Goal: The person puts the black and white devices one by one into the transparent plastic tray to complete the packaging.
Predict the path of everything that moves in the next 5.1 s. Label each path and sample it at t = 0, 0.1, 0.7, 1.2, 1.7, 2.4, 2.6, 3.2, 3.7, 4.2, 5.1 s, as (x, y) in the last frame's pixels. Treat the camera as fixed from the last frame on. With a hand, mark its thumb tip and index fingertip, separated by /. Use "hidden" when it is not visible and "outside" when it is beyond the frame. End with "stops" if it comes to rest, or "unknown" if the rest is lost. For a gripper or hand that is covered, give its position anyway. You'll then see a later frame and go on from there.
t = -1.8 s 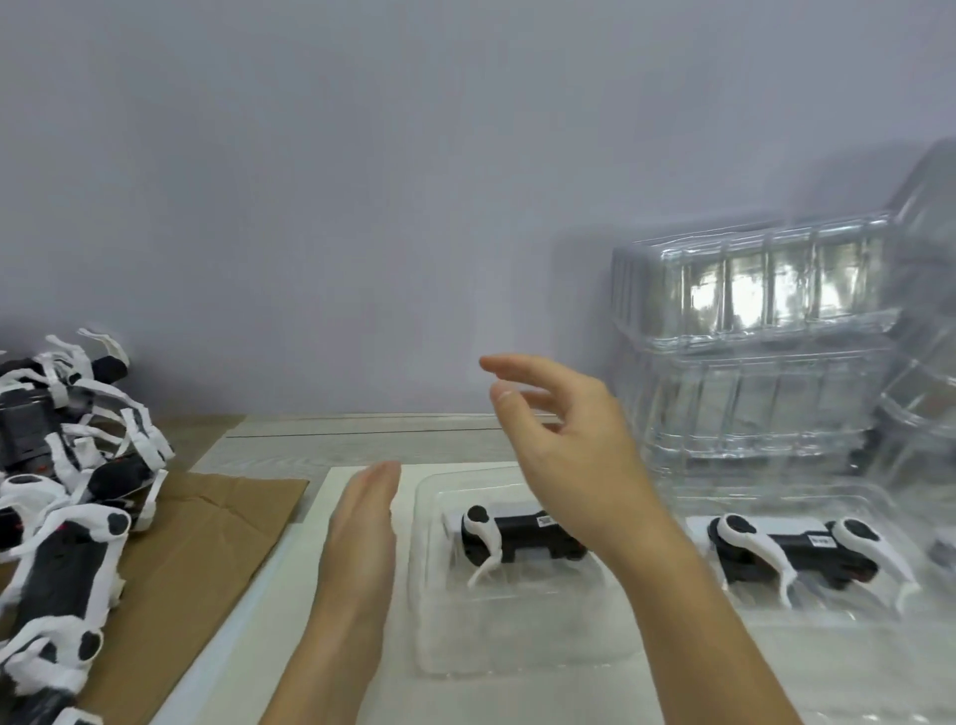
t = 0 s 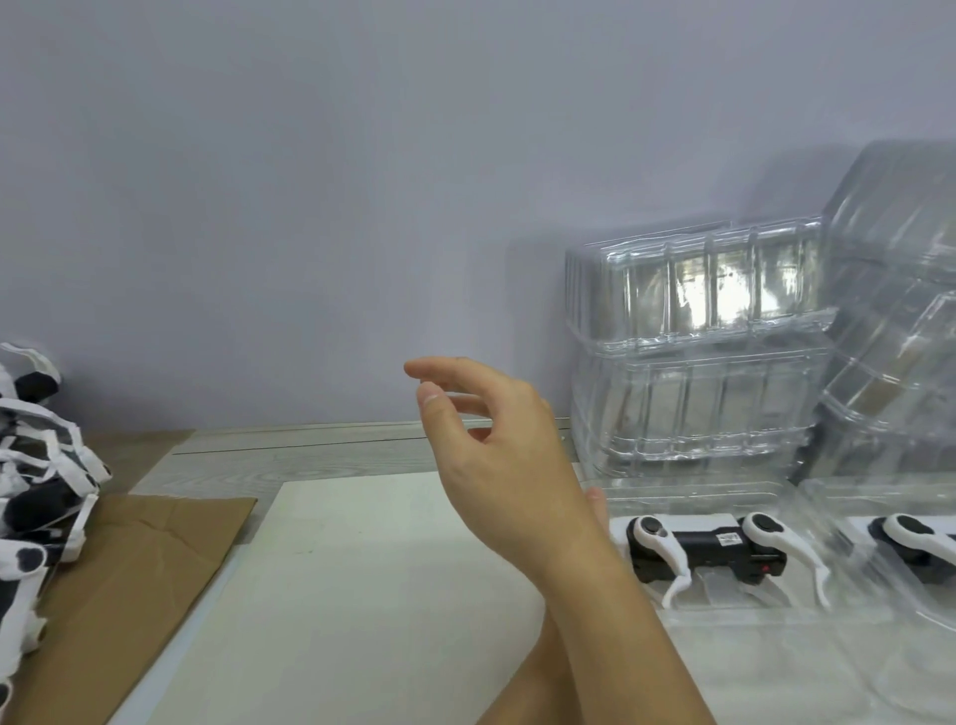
clear plastic tray: hidden hidden hidden hidden (753, 252) (763, 218) (741, 96) (353, 475) (359, 532) (363, 481) (419, 500)
stack of clear plastic trays: (699, 287) (699, 287) (699, 287) (699, 287) (707, 299) (709, 311) (711, 296) (664, 291) stops

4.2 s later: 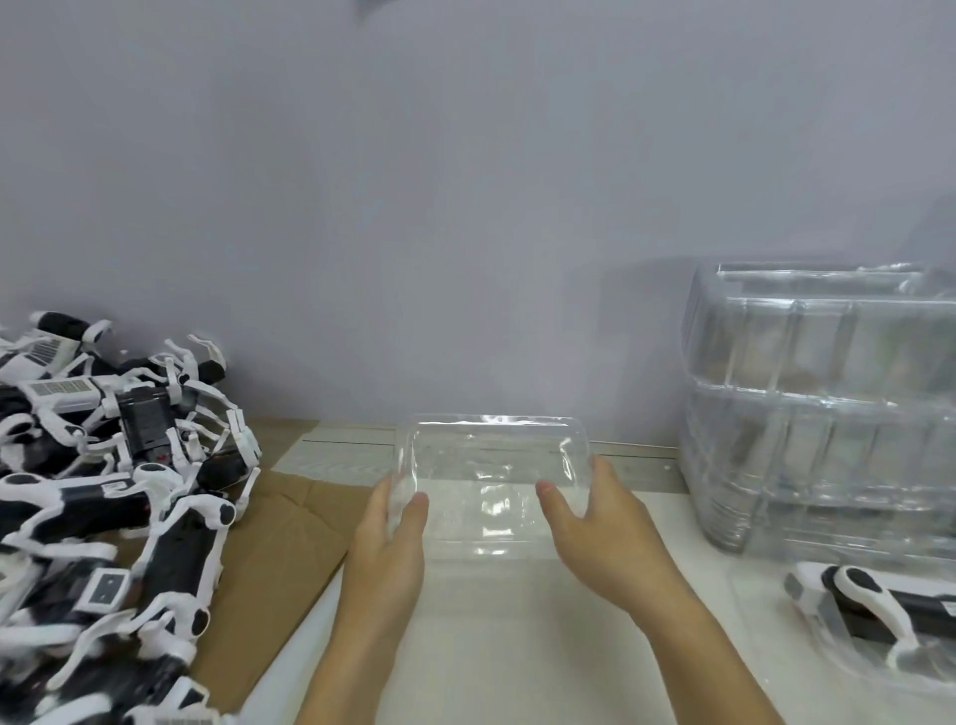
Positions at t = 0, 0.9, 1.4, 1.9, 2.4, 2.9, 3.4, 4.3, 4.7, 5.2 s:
black and white robot dog: (182, 559) (182, 559) (182, 559) (163, 492) (290, 491) (443, 453) (525, 425) (561, 425) (570, 429) (548, 450)
clear plastic tray: (490, 486) (538, 511) (555, 574) stops
left hand: (424, 490)/(421, 462) (465, 498)/(459, 520) (305, 451)/(285, 435) (201, 515)/(219, 490) (233, 431)/(253, 419) (361, 413)/(372, 400) (505, 429)/(527, 431) (531, 456)/(525, 403) (535, 467)/(526, 396) (543, 424)/(498, 388)
right hand: (538, 477)/(566, 461) (589, 492)/(614, 450) (596, 476)/(630, 433) (607, 467)/(625, 423) (618, 461)/(620, 424) (503, 492)/(511, 388) (535, 444)/(519, 388) (604, 453)/(602, 384) (614, 455)/(605, 408) (590, 462)/(573, 442)

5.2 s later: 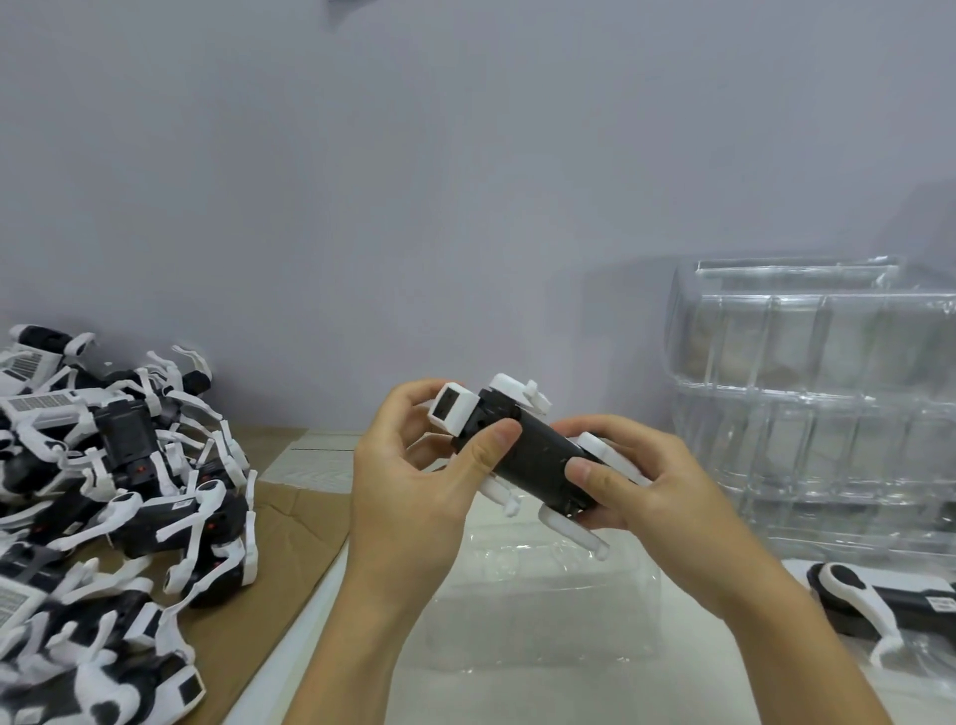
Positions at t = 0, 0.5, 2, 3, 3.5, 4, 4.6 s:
black and white robot dog: (526, 453) (523, 425) (527, 519) (532, 537) (536, 539) (510, 533) (509, 543)
left hand: (514, 427)/(471, 392) (476, 441)/(463, 394) (470, 516)/(466, 485) stops
right hand: (569, 464)/(552, 444) (569, 439)/(564, 385) (546, 529)/(542, 504) (571, 549)/(569, 510) (577, 528)/(576, 501) (484, 513)/(491, 482) (489, 524)/(490, 521)

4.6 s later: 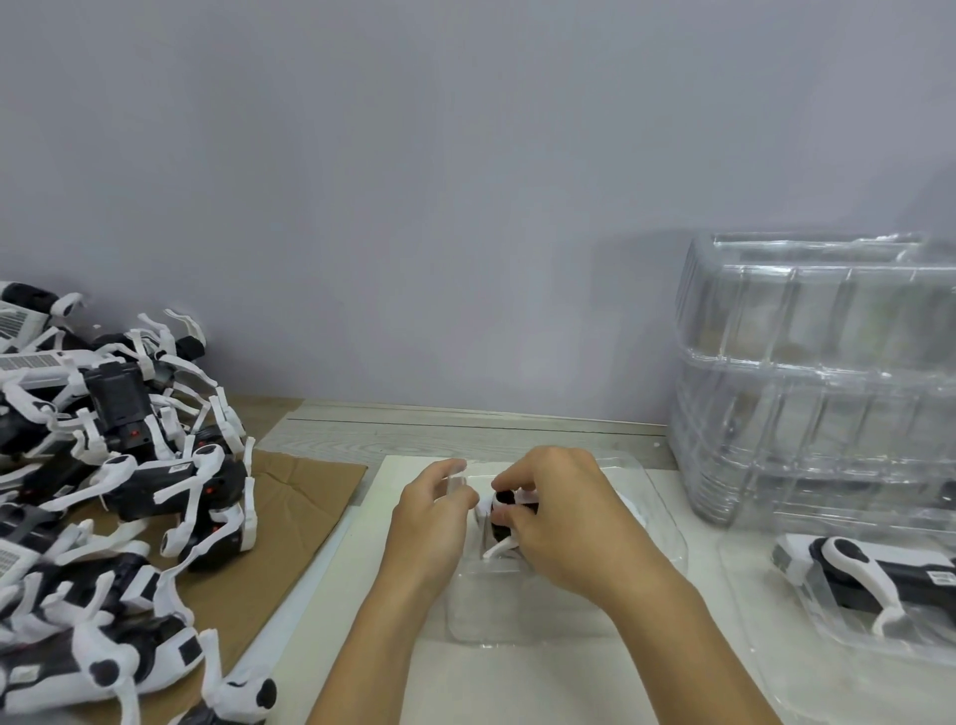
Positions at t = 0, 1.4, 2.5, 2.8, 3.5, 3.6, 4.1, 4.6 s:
black and white robot dog: (515, 513) (551, 511) (524, 508) (517, 513) (550, 503) (545, 494) (538, 466) (537, 476)
clear plastic tray: (553, 556) (553, 550) (557, 554) (555, 552) (553, 533) (549, 520) (544, 484) (540, 491)
left hand: (467, 489)/(471, 452) (480, 478)/(470, 456) (465, 471)/(475, 449) (463, 472)/(472, 448) (495, 463)/(468, 425) (497, 463)/(463, 415) (495, 458)/(454, 402) (498, 452)/(456, 414)
right hand: (494, 494)/(494, 492) (580, 485)/(618, 500) (490, 489)/(496, 468) (501, 509)/(494, 495) (595, 462)/(617, 428) (585, 463)/(599, 446) (584, 459)/(602, 404) (586, 451)/(610, 411)

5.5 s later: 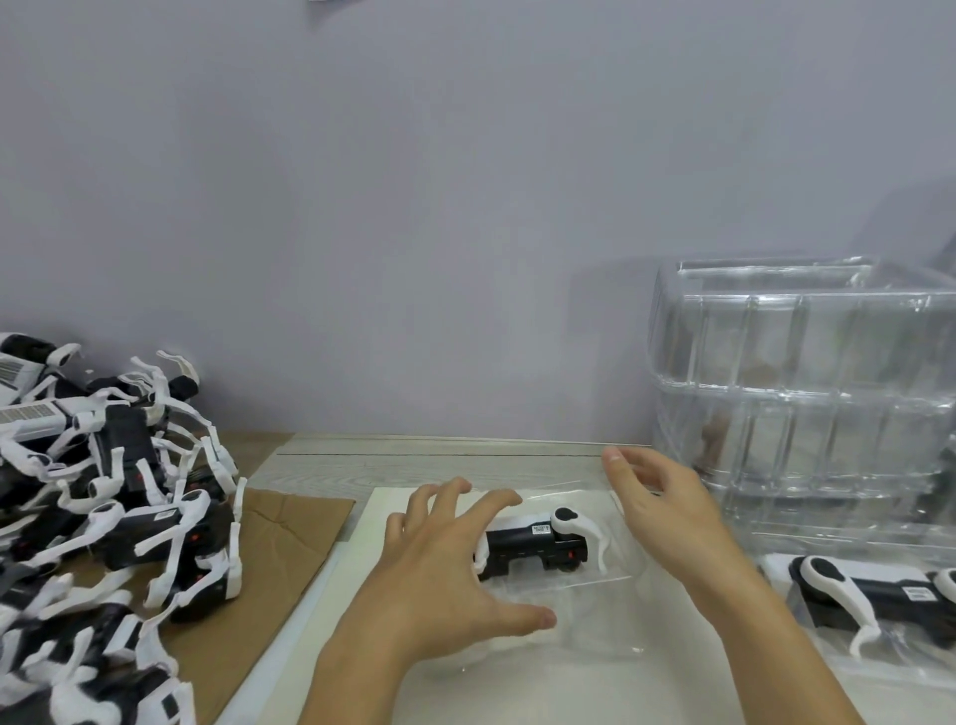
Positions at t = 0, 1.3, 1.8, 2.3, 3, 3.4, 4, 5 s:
black and white robot dog: (526, 544) (471, 427) (458, 418) (443, 407) (564, 568) (593, 565) (600, 576) hidden
clear plastic tray: (538, 576) (462, 467) (444, 449) (423, 430) (589, 605) (607, 592) (608, 618) hidden
left hand: (555, 624)/(527, 492) (462, 453)/(460, 430) unknown
right hand: (605, 447)/(597, 447) (668, 413)/(635, 387) (657, 417)/(618, 392) (645, 417)/(609, 396) (563, 413)/(541, 389) (661, 389)/(647, 365) (739, 393)/(714, 382) unknown

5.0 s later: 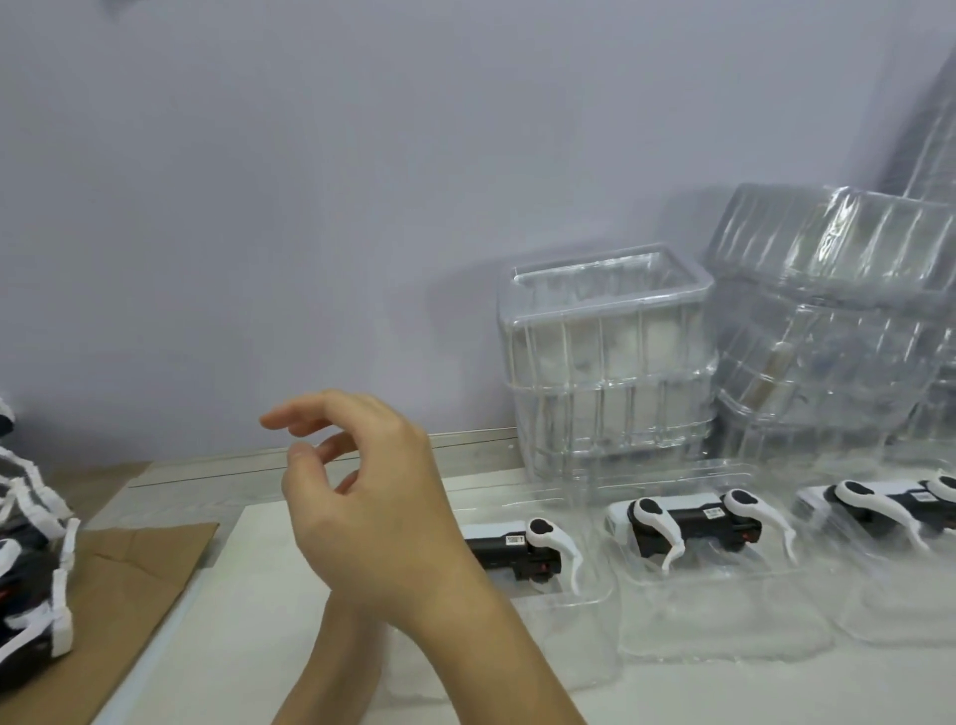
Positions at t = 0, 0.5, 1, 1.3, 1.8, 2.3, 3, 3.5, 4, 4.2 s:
black and white robot dog: (693, 523) hidden hidden hidden (906, 496) stops
clear plastic tray: (710, 565) hidden hidden hidden (910, 540) stops
stack of clear plastic trays: (606, 320) (606, 320) (606, 320) (606, 320) (606, 320) (606, 320) (634, 319) (636, 325) (632, 330) (628, 330)

